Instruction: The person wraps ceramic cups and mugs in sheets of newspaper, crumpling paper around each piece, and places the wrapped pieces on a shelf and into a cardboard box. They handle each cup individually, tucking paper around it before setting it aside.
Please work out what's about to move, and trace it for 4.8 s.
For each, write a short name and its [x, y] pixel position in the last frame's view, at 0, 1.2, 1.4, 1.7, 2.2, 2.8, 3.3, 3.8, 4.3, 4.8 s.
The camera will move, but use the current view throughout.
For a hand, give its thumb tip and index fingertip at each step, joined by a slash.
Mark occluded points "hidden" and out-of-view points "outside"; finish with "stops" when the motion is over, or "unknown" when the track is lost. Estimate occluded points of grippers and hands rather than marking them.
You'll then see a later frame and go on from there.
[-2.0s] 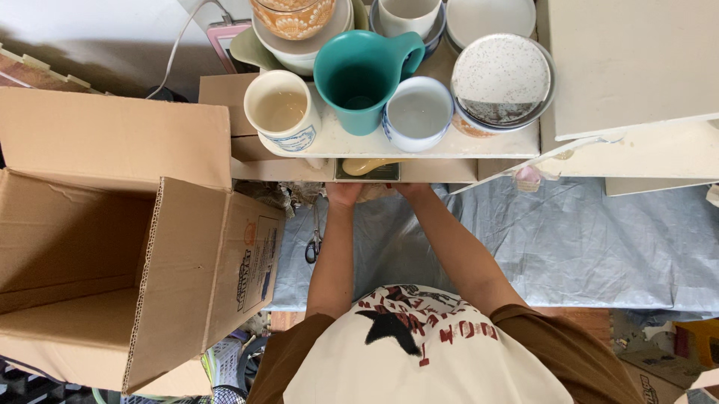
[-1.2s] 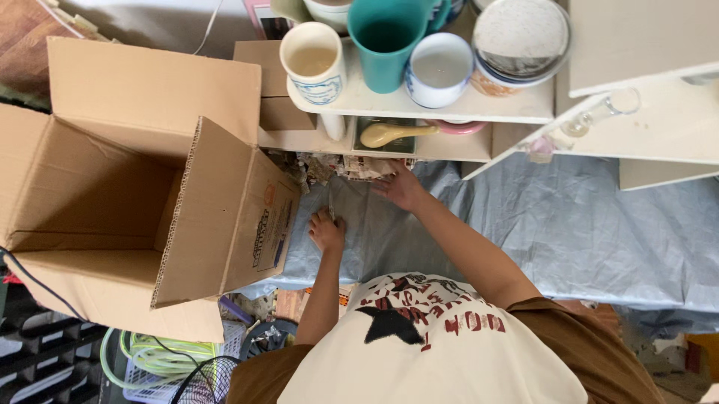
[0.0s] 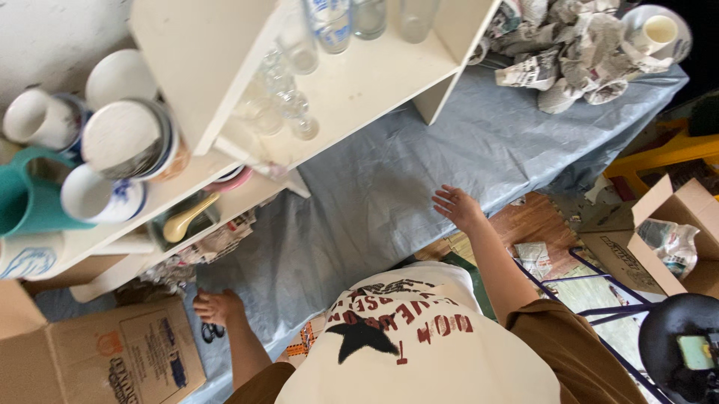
newspaper wrapper with red print: hidden [453, 40] [453, 40] [475, 34] [471, 38] [464, 131] [410, 136] [396, 148] [395, 146] [395, 160]
left hand: [222, 284]/[196, 286] [440, 117]/[438, 104] [435, 126]/[437, 121] [415, 147]/[421, 145] [418, 149]/[422, 146] [456, 139]/[444, 115] [411, 151]/[398, 141] [398, 163]/[388, 154] [366, 167]/[368, 165] [324, 171]/[322, 168]
right hand: [449, 188]/[440, 185] [463, 74]/[464, 67] [456, 35]/[461, 28] [454, 15]/[452, 7] [462, 30]/[465, 35] [467, 152]/[463, 142] [419, 138]/[413, 129] [395, 150]/[397, 138] [410, 133]/[405, 125] [420, 135]/[392, 149]

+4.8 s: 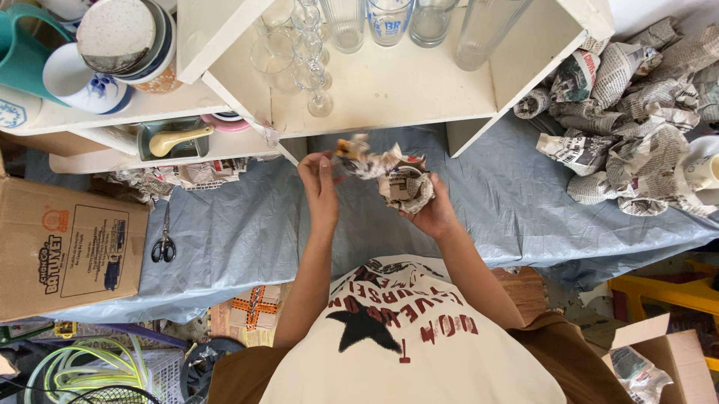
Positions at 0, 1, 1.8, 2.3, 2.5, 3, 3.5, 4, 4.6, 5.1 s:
white cup with blue stripes: hidden hidden hidden [421, 167] [416, 172] [403, 183] [393, 190] [373, 206] [320, 197] [311, 195]
newspaper wrapper with red print: [399, 183] [386, 201] [388, 183] [412, 173] [413, 188] [397, 202] [369, 199] [372, 192] [397, 171] [390, 183]
left hand: [323, 163]/[323, 159] [384, 211]/[380, 205] [390, 203]/[388, 198] [386, 216]/[376, 211] [394, 223]/[402, 212] [396, 201]/[390, 186] [347, 188]/[335, 177] [366, 201]/[359, 194] [313, 196]/[305, 197] [303, 193]/[292, 198]
right hand: [435, 169]/[403, 170] [397, 197]/[389, 191] [410, 176]/[398, 173] [447, 167]/[420, 154] [447, 168]/[415, 161] [419, 189]/[407, 170] [408, 197]/[400, 173] [386, 207]/[383, 180] [426, 174]/[414, 169] [403, 192]/[408, 182]

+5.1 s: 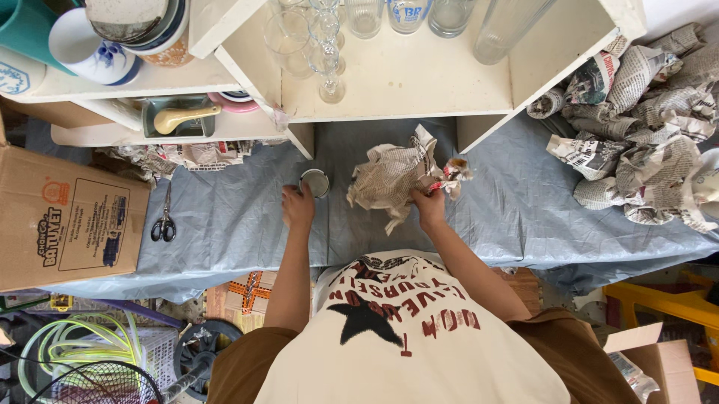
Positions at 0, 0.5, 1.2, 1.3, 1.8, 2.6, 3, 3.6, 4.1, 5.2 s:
newspaper wrapper with red print: [395, 176] [395, 165] [404, 187] [388, 188] [409, 186] [405, 178] [400, 187] [411, 188] [403, 186] [398, 173]
small torn newspaper scrap: hidden hidden hidden [511, 200] [443, 206] [416, 188] [394, 190] [402, 201] hidden hidden
left hand: [307, 181]/[295, 185] [350, 185]/[344, 185] [349, 190]/[350, 187] [347, 189]/[348, 186] [369, 198]/[353, 186] [382, 218]/[382, 193] [401, 226]/[383, 192] [394, 208]/[403, 187] [392, 206]/[407, 183] [371, 184]/[361, 178]
right hand: [408, 186]/[414, 176] [404, 191]/[412, 184] [468, 171]/[468, 172] [480, 174]/[478, 175] [442, 202]/[440, 194] [412, 206]/[410, 193] [406, 198]/[401, 183] [422, 255]/[405, 221] [427, 185]/[425, 184] [391, 181]/[394, 158]

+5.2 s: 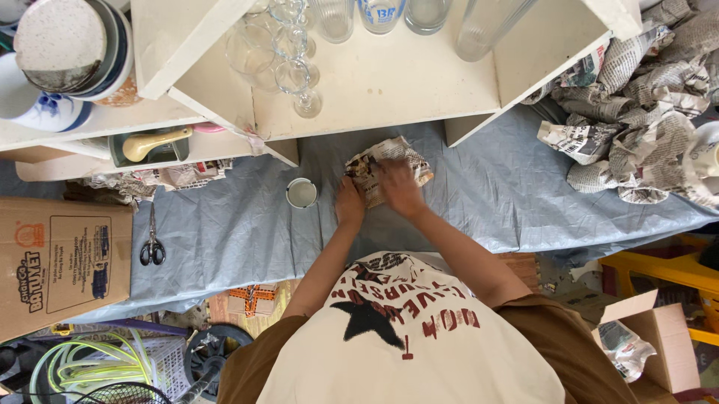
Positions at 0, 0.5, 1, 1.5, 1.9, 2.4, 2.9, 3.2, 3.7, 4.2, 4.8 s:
newspaper wrapper with red print: [386, 169] [387, 174] [392, 182] [390, 195] [394, 197] [388, 199] [388, 191] [390, 187] [384, 188] [382, 205] [300, 215]
left hand: [360, 182]/[350, 177] [360, 184]/[348, 183] [368, 202]/[370, 201] [385, 220]/[366, 174] [381, 194]/[372, 182] [374, 201]/[370, 193] [388, 222]/[390, 198] [384, 196]/[383, 186] [378, 183]/[374, 166] [379, 200]/[380, 196] [290, 199]/[291, 195]
right hand: [380, 178]/[381, 155] [368, 215]/[370, 175] [386, 220]/[381, 195] [403, 198]/[398, 194] [405, 196]/[414, 168] [394, 218]/[392, 190] [396, 202]/[393, 186] [397, 198]/[396, 182] [392, 178]/[385, 159] [386, 207]/[386, 184] [305, 227]/[308, 224]

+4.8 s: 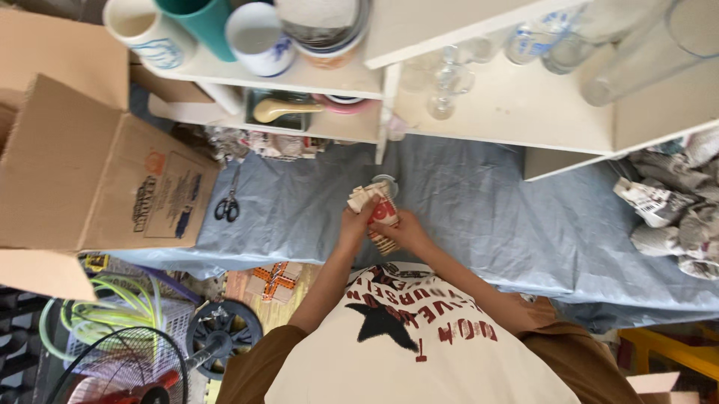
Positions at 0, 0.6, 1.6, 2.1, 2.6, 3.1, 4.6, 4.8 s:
white cup with blue stripes: [385, 185] [385, 185] [385, 185] [385, 185] [385, 185] [385, 185] [381, 194] [346, 189]
newspaper wrapper with red print: [376, 213] [330, 213] [318, 191] [302, 154] [301, 149] [298, 145] [285, 146] [285, 146]
left hand: [376, 196]/[373, 193] [299, 163]/[278, 144] [310, 163]/[304, 139] [319, 166]/[313, 143] [299, 138]/[301, 131] [290, 119]/[292, 113] [338, 192]/[344, 185] [341, 197]/[345, 188]
right hand: [377, 225]/[377, 224] [343, 210]/[353, 193] [330, 192]/[327, 181] [313, 134]/[313, 129] [321, 141]/[325, 131] [313, 131]/[315, 130] [391, 195]/[390, 190] [369, 195]/[364, 192]

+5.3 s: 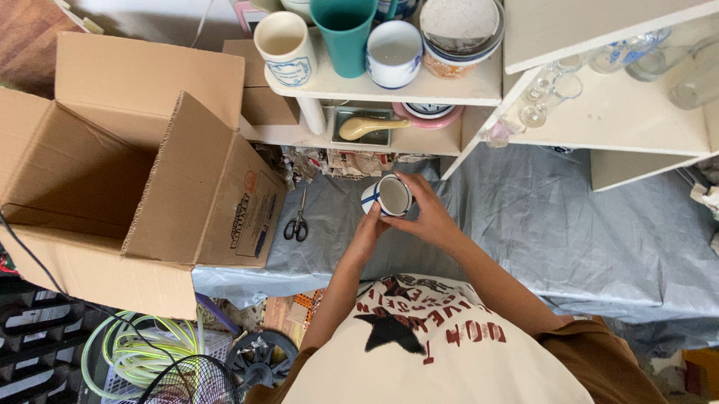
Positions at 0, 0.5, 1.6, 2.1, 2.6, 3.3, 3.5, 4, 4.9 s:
white cup with blue stripes: [388, 196] [423, 184] outside outside outside outside hidden hidden hidden
left hand: [375, 203]/[392, 199] [317, 81]/[263, 54] [320, 86]/[270, 57] [319, 86]/[271, 57] [342, 114]/[286, 90] [576, 243]/[581, 234] [597, 258]/[598, 253] [598, 244]/[597, 240] [602, 246]/[601, 237]
right hand: [388, 222]/[397, 172] [430, 213]/[439, 158] outside outside unknown

